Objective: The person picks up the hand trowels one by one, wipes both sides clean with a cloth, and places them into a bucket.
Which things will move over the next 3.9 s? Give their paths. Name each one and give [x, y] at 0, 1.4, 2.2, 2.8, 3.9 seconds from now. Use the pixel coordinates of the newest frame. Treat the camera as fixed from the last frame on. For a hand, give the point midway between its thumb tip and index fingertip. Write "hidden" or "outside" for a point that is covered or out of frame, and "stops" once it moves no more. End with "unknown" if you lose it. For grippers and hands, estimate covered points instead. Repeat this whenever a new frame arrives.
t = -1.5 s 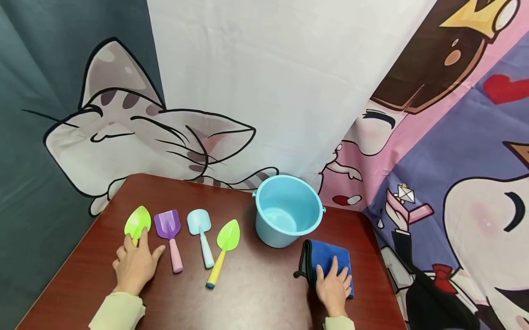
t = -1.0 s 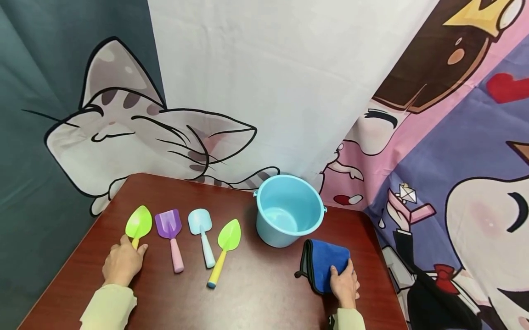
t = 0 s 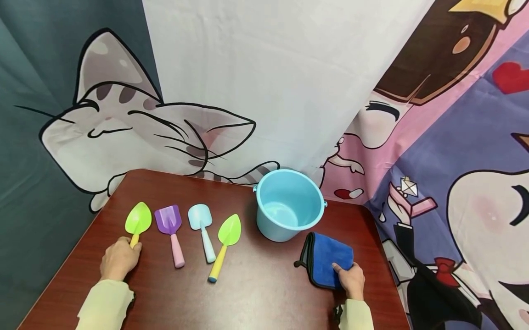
green trowel with yellow handle: [136, 233] [148, 226] [173, 233] [198, 242] [231, 265]
folded blue cloth: [329, 260] [336, 262] [309, 269] [289, 267] [279, 251]
left hand: [129, 245] [141, 239] [166, 244] [188, 254] [221, 278]
right hand: [342, 265] [348, 263] [318, 267] [297, 269] [289, 260]

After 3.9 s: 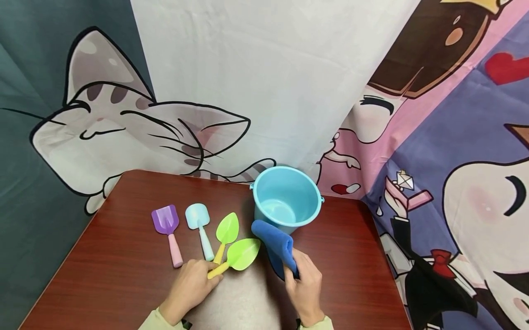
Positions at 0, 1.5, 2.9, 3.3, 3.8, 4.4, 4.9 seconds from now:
green trowel with yellow handle: [229, 263] [221, 274] [238, 266] [238, 266] [231, 271] [238, 267] [240, 267]
folded blue cloth: [276, 248] [251, 259] [273, 252] [264, 254] [262, 255] [267, 253] [282, 258]
right hand: [286, 256] [243, 277] [282, 258] [264, 264] [253, 274] [265, 267] [291, 255]

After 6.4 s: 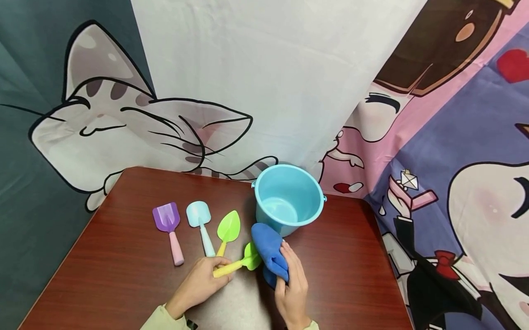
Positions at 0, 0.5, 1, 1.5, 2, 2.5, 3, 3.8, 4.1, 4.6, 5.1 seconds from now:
green trowel with yellow handle: [242, 262] [233, 268] [228, 269] [237, 266] [239, 262] [239, 261] [241, 261] [227, 268] [230, 267] [237, 265] [241, 264]
folded blue cloth: [270, 253] [257, 258] [254, 259] [260, 255] [270, 253] [272, 253] [262, 255] [255, 257] [256, 256] [261, 254] [267, 252]
right hand: [282, 260] [256, 270] [246, 276] [259, 269] [277, 259] [281, 256] [272, 261] [250, 274] [251, 272] [258, 268] [267, 264]

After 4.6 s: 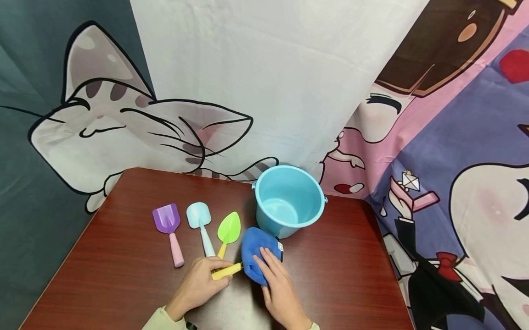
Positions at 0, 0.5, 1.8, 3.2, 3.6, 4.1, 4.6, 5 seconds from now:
green trowel with yellow handle: [237, 267] [241, 266] [238, 265] [237, 226] [253, 209] [260, 202] [266, 202] [271, 204]
folded blue cloth: [261, 256] [268, 254] [277, 258] [288, 260] stops
left hand: [231, 274] [231, 275] [227, 274] [222, 230] [241, 213] [254, 205] [263, 204] [268, 199]
right hand: [258, 270] [268, 266] [286, 258] [300, 256] stops

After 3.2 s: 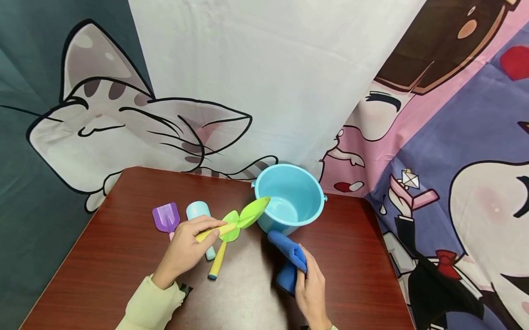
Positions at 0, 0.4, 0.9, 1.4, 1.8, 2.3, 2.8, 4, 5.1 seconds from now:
green trowel with yellow handle: [236, 225] [252, 208] [259, 201] [265, 200] [270, 203] hidden hidden [266, 202] [266, 202]
left hand: [221, 229] [240, 212] [253, 204] [262, 202] [268, 198] [270, 202] [278, 200] [202, 217] [168, 244]

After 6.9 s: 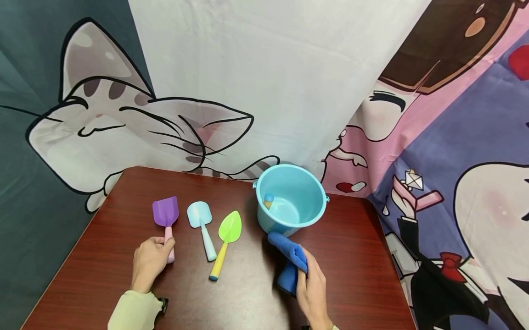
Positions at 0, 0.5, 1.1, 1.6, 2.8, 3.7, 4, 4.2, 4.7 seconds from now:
folded blue cloth: [289, 259] [289, 259] [285, 257] [282, 255] [257, 253] [258, 257] [265, 254] [268, 251] [268, 251]
purple trowel with pink handle: [168, 226] [181, 226] [204, 237] [219, 246] [236, 261] [230, 263] [237, 261] stops
left hand: [166, 243] [177, 242] [195, 254] [205, 262] [221, 266] stops
right hand: [299, 256] [300, 255] [296, 253] [292, 252] [266, 261] [252, 275] [263, 270] [273, 264] [277, 257]

